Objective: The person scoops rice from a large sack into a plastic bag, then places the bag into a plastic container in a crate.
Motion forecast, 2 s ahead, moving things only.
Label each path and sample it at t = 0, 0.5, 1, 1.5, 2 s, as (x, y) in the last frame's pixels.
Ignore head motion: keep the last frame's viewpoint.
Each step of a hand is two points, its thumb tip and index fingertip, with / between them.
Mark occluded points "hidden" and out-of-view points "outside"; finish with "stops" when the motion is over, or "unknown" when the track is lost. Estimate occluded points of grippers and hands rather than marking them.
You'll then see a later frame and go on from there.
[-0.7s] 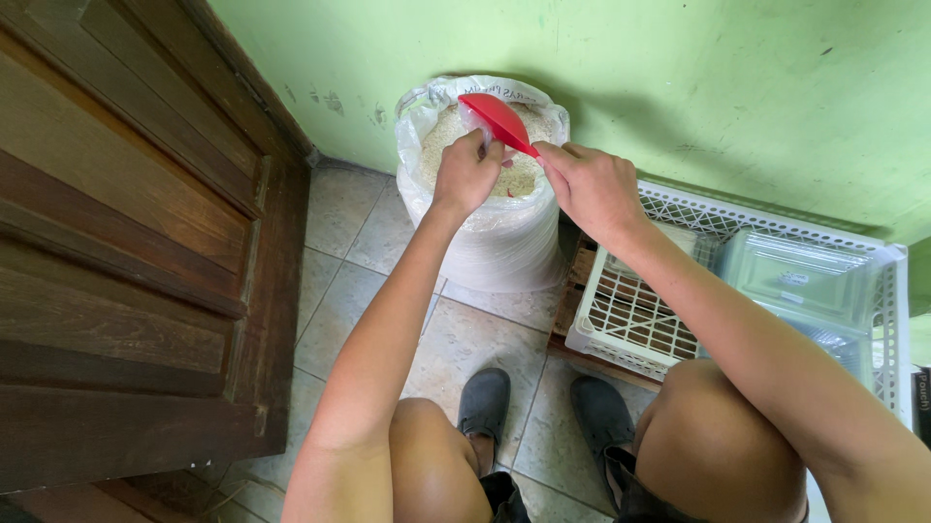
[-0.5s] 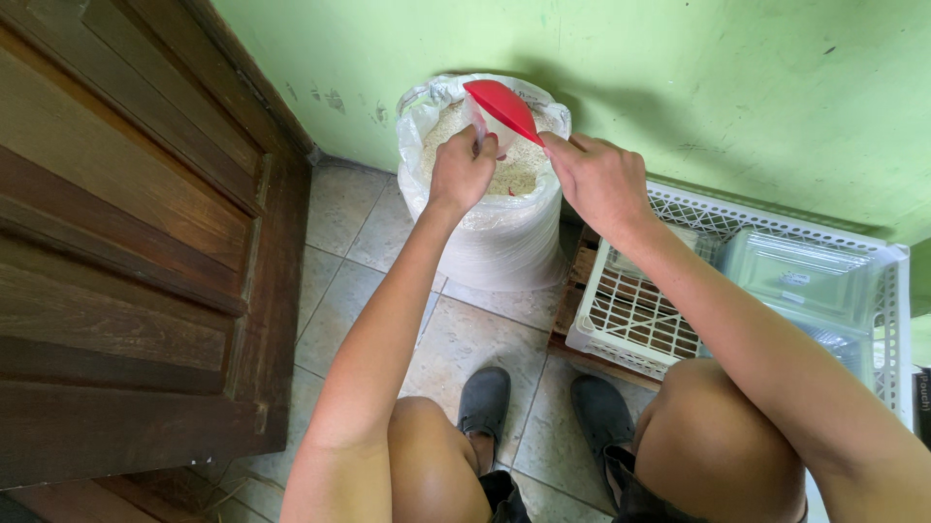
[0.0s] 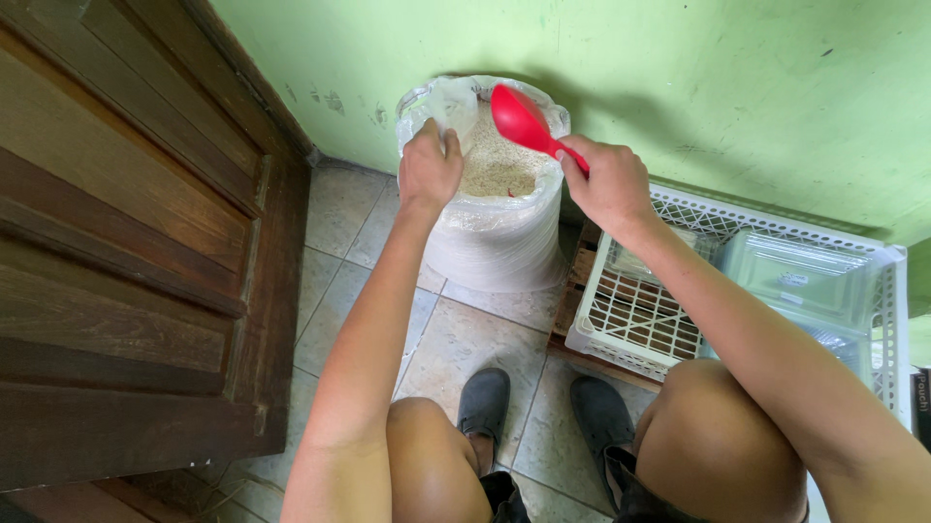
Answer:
red plastic scoop: (529, 126) (506, 179) (512, 162) (526, 124) (508, 125)
small clear plastic bag: (454, 112) (458, 124) (455, 125) (456, 126) (476, 129)
left hand: (449, 134)/(444, 138) (457, 152)/(450, 160) (453, 152)/(446, 160) (455, 154)/(449, 160) (498, 144)/(505, 154)
right hand: (565, 156)/(552, 152) (541, 195)/(532, 197) (552, 176)/(544, 173) (563, 150)/(555, 147) (551, 161)/(537, 150)

